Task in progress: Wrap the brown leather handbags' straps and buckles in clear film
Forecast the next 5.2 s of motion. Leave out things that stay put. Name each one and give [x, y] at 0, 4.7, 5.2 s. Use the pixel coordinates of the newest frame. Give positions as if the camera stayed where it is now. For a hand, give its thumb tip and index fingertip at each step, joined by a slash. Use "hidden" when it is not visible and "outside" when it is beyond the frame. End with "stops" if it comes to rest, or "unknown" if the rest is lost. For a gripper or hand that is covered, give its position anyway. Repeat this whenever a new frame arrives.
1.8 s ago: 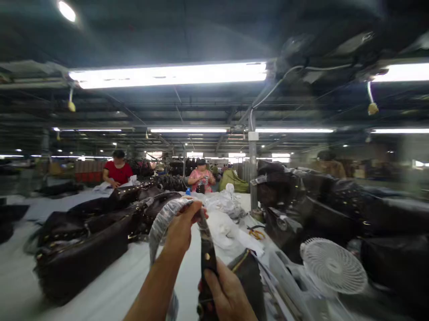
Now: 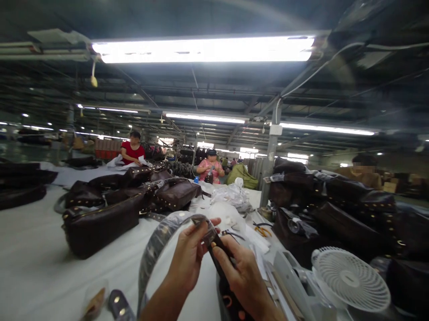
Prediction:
yellow-handled scissors: [261, 230] outside outside
clear plastic film sleeve: [160, 237] [178, 246] [182, 246]
left hand: [212, 221]/[217, 223] [216, 253]/[209, 258] unknown
right hand: [217, 247]/[218, 259] outside outside

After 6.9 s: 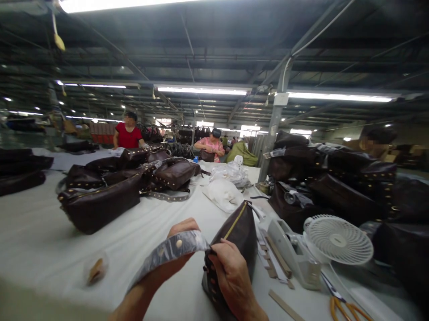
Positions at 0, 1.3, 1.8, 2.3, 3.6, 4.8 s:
brown leather handbag with studded strap: [235, 250] [233, 246] [234, 248] [235, 245] [229, 269] [221, 284]
clear plastic film sleeve: [164, 252] [157, 248] [166, 236] [147, 209] [162, 137] [222, 130]
right hand: [214, 254]/[209, 258] [209, 250]/[197, 241] [209, 243]/[203, 249] [211, 251]/[205, 258] [226, 263]/[219, 269] [215, 161]/[215, 165]

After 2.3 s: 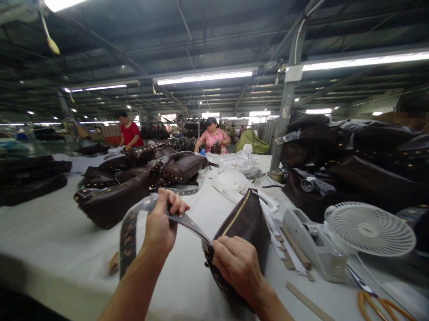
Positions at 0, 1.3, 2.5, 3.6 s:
brown leather handbag with studded strap: [243, 241] [236, 269] [229, 282] [239, 256]
clear plastic film sleeve: [147, 206] [153, 129] [221, 114] [228, 146]
left hand: [168, 185]/[171, 203] [188, 110]/[185, 123] [271, 134]/[249, 142] [224, 266]/[229, 274]
right hand: [218, 247]/[212, 253] [234, 258]/[227, 264] [214, 151]/[215, 155] [241, 150]/[238, 155]

